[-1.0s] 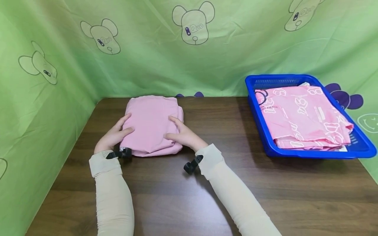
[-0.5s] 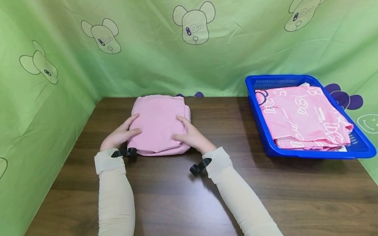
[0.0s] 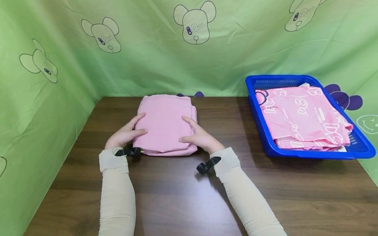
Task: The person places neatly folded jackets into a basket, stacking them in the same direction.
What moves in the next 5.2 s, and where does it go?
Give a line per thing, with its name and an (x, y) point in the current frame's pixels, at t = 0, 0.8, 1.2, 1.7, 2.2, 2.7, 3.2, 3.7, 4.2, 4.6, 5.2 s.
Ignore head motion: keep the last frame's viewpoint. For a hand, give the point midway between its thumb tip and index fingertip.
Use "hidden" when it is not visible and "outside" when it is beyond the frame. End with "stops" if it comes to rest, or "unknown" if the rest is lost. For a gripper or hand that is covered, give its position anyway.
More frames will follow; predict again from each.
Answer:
folded plain pink jacket: (166, 125) (174, 123) (175, 123) (178, 122) (183, 117) (187, 113) (191, 109) (200, 108) (212, 106) (222, 103) (255, 97)
left hand: (156, 122) (165, 122) (167, 122) (169, 121) (173, 117) (177, 113) (180, 111) (186, 112) (193, 112) (202, 110) (232, 106)
right hand: (191, 128) (200, 125) (202, 125) (205, 123) (209, 119) (214, 113) (221, 111) (231, 109) (245, 107) (259, 104) (296, 99)

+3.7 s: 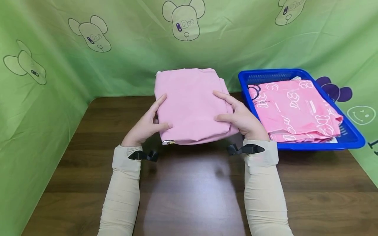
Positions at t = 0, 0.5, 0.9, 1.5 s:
folded plain pink jacket: (193, 105) (204, 103) (214, 99) (246, 92)
left hand: (179, 109) (186, 110) (195, 107) (224, 102)
right hand: (223, 105) (237, 102) (250, 99) (287, 93)

